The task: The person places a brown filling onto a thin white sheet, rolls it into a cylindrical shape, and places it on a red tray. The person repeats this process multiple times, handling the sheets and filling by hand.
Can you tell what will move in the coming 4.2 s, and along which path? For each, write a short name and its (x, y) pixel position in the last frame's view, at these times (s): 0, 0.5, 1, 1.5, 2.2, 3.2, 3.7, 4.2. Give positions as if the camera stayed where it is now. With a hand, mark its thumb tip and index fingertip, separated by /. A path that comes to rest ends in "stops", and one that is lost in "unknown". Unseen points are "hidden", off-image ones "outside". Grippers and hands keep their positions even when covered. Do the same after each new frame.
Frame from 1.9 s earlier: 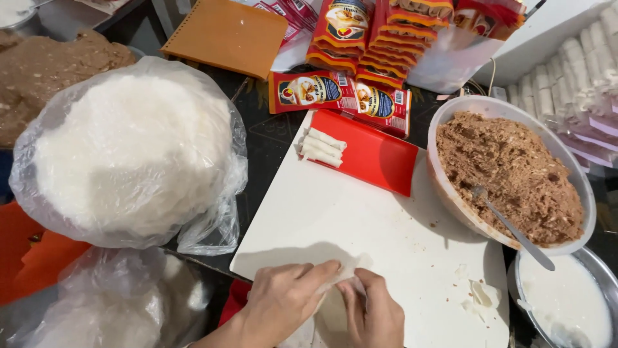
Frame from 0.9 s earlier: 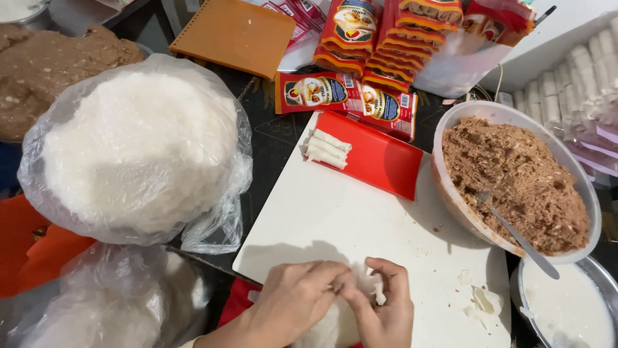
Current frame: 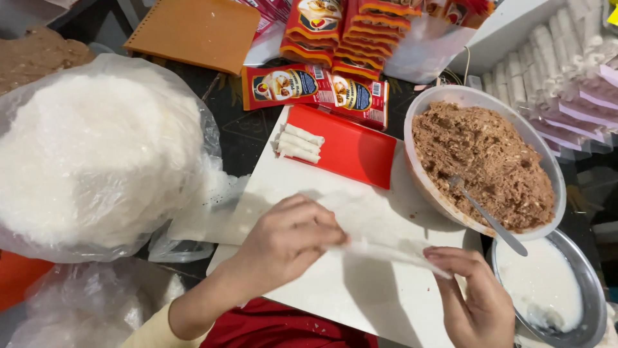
metal fork: (487, 216) (487, 216) (487, 216) (487, 216) (487, 216) (496, 191) (485, 219) (370, 307)
thin white spring roll wrapper: (384, 255) (340, 260) (326, 281) (318, 281) (317, 277) (329, 278) (326, 279) (323, 279)
left hand: (331, 240)/(344, 239) (337, 327)/(344, 292) (319, 303)/(316, 313) (316, 312)/(314, 318) (315, 303)/(314, 316) (311, 295)/(322, 306) (304, 291)/(308, 307) (325, 295)/(327, 295)
right hand: (438, 273)/(434, 260) (510, 324)/(520, 318) (392, 310)/(399, 262) (334, 271)/(331, 226) (338, 273)/(349, 232) (524, 212)/(501, 202) (500, 236)/(486, 224) (421, 331)/(384, 305)

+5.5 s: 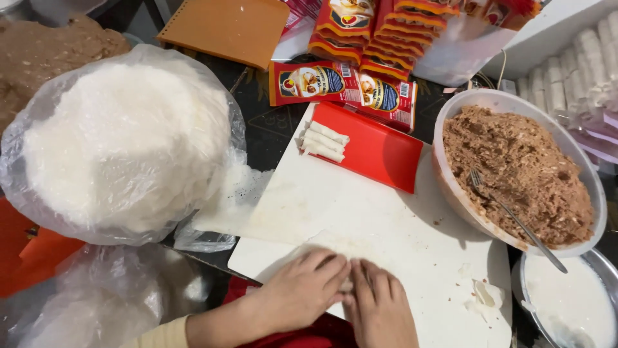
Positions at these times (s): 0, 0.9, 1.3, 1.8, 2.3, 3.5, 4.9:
thin white spring roll wrapper: (346, 265) (350, 281) (354, 284) (347, 278) (349, 271) (352, 243) (330, 123)
thin white spring roll wrapper: (256, 208) (256, 208) (256, 208) (256, 208) (256, 208) (256, 208) (339, 263)
left hand: (350, 299)/(348, 265) (316, 299)/(323, 291) (342, 321)/(350, 304) (337, 301)/(337, 288) (330, 279)/(328, 275) (336, 241)/(334, 230) (328, 253)/(331, 214)
right hand: (345, 295)/(356, 260) (329, 317)/(329, 304) (356, 329)/(368, 307) (344, 313)/(348, 296) (369, 297)/(361, 280) (374, 268)/(370, 240) (371, 251)/(372, 251)

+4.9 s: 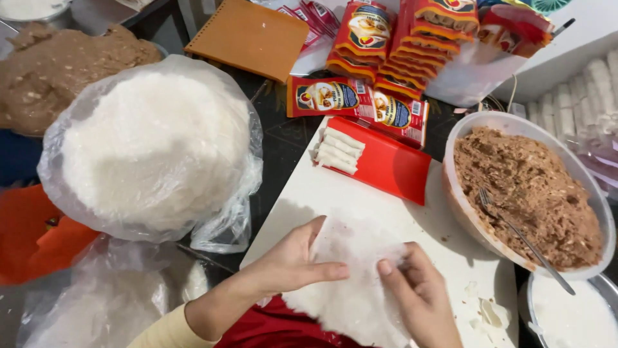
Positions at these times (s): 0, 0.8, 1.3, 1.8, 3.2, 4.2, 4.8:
metal fork: (522, 239) (522, 239) (522, 239) (522, 239) (546, 213) (428, 294) (385, 326)
thin white spring roll wrapper: (352, 276) (393, 279) (367, 286) (348, 283) (351, 290) (352, 295) (346, 293)
portion of brown filling: hidden hidden hidden hidden hidden (394, 280) (341, 300)
left hand: (344, 264)/(347, 227) outside/(368, 301) (362, 328)/(369, 323) (337, 314)/(340, 317) (337, 301)/(342, 318) (343, 313)/(344, 317) (325, 298)/(320, 298)
right hand: (385, 265)/(385, 265) outside (451, 318)/(466, 284) (355, 292)/(349, 247) (585, 236)/(561, 238) (463, 322)/(448, 302) outside/(404, 323)

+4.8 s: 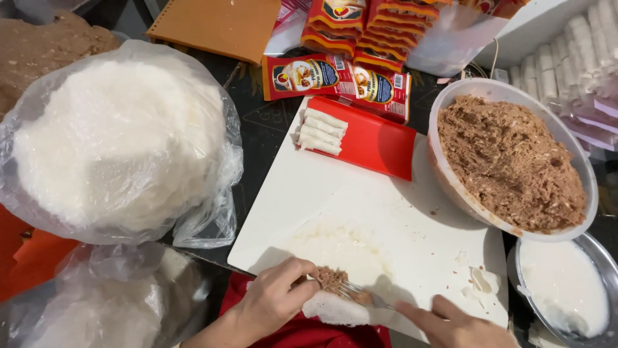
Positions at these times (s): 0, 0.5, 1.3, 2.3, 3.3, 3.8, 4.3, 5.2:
metal fork: (379, 301) (390, 291) (520, 223) stops
thin white spring roll wrapper: (336, 274) (338, 275) (355, 253) (348, 266) (344, 255) (344, 245) (347, 238) (354, 189)
left hand: (315, 280)/(310, 281) (330, 298)/(327, 302) (351, 273)/(340, 243) (313, 280)/(318, 274) (337, 276)/(329, 273) (325, 251)/(322, 251) (323, 231)/(329, 227) (313, 199)/(324, 146)
right hand: (427, 325)/(397, 296) (436, 320)/(409, 292) (379, 268)/(380, 235) (327, 298)/(320, 282) (348, 287)/(348, 275) (358, 280)/(358, 253) (368, 254)/(364, 230) (375, 199)/(371, 187)

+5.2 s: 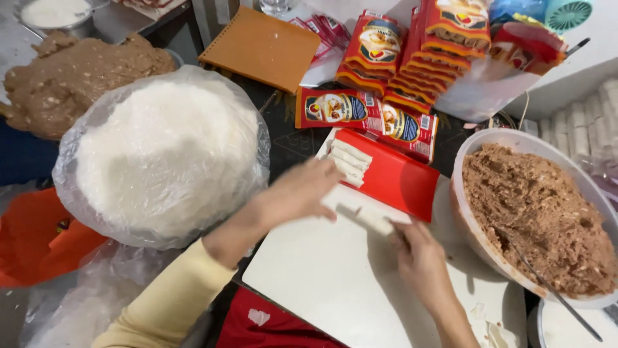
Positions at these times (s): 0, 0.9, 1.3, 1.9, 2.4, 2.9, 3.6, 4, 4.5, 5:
thin white spring roll wrapper: (373, 221) (354, 142) stops
clear plastic bag of wrappers: (106, 300) (106, 300) (112, 326) (83, 339) (122, 334) (119, 332) (109, 318) (84, 324) (142, 315) (141, 304)
stack of round white wrappers: hidden hidden hidden hidden hidden (173, 286) (146, 326) (227, 271) (272, 285) (272, 283)
left hand: (333, 226)/(348, 176) (351, 208)/(337, 185) (166, 287)/(158, 260) (133, 340)/(130, 337) (144, 291)/(127, 284) (175, 302)/(146, 281) (114, 324)/(113, 324) outside/(168, 306) (197, 286)/(199, 266) (205, 274)/(209, 264)
right hand: (394, 235)/(391, 222) (371, 165)/(369, 152) (223, 313)/(223, 302) (193, 308)/(181, 279) outside outside (182, 330)/(169, 322) (273, 267)/(281, 273) (333, 259)/(340, 246) (255, 330)/(260, 292)

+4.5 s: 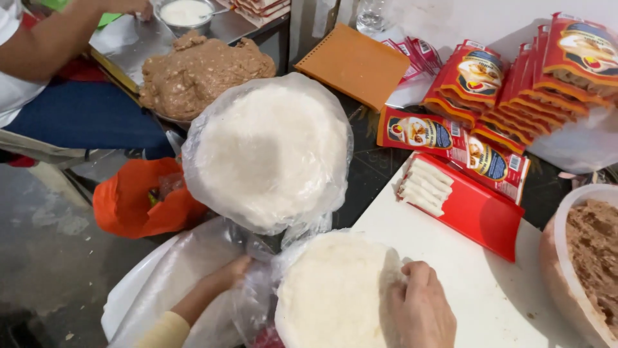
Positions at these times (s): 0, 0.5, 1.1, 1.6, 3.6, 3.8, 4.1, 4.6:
clear plastic bag of wrappers: (203, 290) (207, 280) (210, 281) (184, 290) (242, 279) stops
stack of round white wrappers: (336, 293) (340, 291) (394, 258) (404, 278) hidden (528, 337) (422, 284) (429, 289)
stack of round white wrappers: hidden hidden hidden hidden (325, 158) (313, 148) stops
left hand: (252, 275)/(256, 257) (263, 266)/(266, 258) (225, 246)/(228, 230) (209, 261)/(218, 243) (333, 162)/(322, 157) (325, 159)/(301, 125) (366, 262)/(422, 288) (371, 256)/(429, 285)
right hand: (404, 283)/(411, 271) (319, 333)/(328, 297) (424, 302)/(432, 291) (402, 335)/(405, 299) unknown

